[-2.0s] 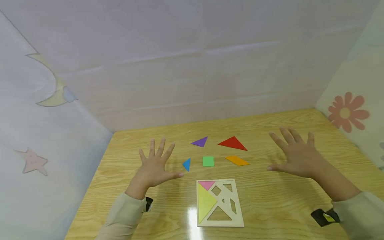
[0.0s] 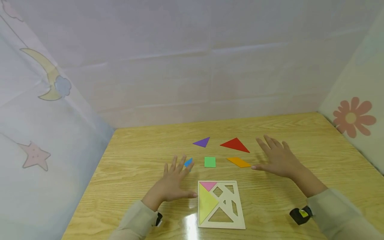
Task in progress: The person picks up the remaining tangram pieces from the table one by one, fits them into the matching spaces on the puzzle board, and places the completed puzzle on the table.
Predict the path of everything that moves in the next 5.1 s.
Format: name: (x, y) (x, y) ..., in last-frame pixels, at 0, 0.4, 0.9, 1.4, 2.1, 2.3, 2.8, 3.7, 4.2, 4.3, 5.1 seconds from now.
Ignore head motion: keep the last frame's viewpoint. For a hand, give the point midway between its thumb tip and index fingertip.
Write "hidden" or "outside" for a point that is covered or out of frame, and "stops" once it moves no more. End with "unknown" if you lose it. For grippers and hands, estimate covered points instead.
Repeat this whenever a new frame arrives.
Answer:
left hand: (199, 178) (201, 183) (205, 189) (208, 195) (211, 197) stops
right hand: (259, 153) (259, 153) (256, 154) (254, 154) (250, 154) unknown

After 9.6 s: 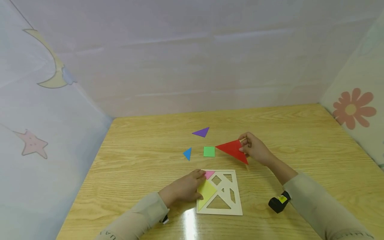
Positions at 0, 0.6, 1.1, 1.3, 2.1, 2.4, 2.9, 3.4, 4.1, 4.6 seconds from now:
large red triangle tangram piece: (234, 150) (231, 158) (231, 166) (232, 170) (230, 179) (231, 182) (230, 185) (229, 189) (228, 192) (228, 194)
right hand: (244, 144) (241, 153) (241, 160) (241, 164) (240, 173) (240, 175) (238, 178) (237, 182) (236, 186) (235, 188)

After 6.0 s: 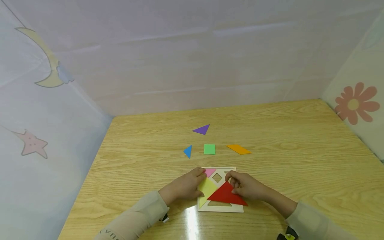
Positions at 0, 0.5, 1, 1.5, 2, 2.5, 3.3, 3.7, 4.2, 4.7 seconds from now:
large red triangle tangram piece: (227, 195) (226, 196) (224, 198) (223, 199) (223, 199) (222, 200) stops
right hand: (233, 189) (232, 190) (229, 192) (228, 194) (227, 194) stops

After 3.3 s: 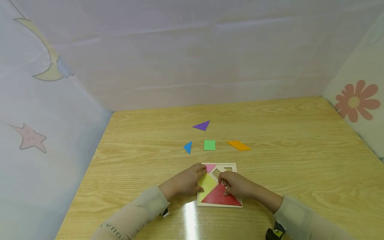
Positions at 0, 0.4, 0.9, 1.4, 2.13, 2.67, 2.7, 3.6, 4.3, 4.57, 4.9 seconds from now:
right hand: (226, 191) (225, 190) (224, 189) (224, 190) (227, 184) (233, 170) (234, 169) (241, 151) (241, 145) stops

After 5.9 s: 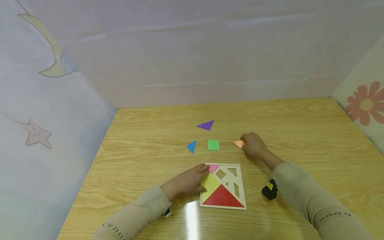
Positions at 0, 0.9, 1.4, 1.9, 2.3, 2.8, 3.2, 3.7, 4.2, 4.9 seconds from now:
orange parallelogram tangram piece: (240, 143) (246, 151) (246, 153) (244, 153) (244, 155) (242, 157) (239, 160) (239, 164) (237, 168) (236, 170)
right hand: (246, 144) (251, 146) (250, 147) (249, 148) (249, 150) (248, 153) (246, 156) (243, 160) (243, 164) (241, 165)

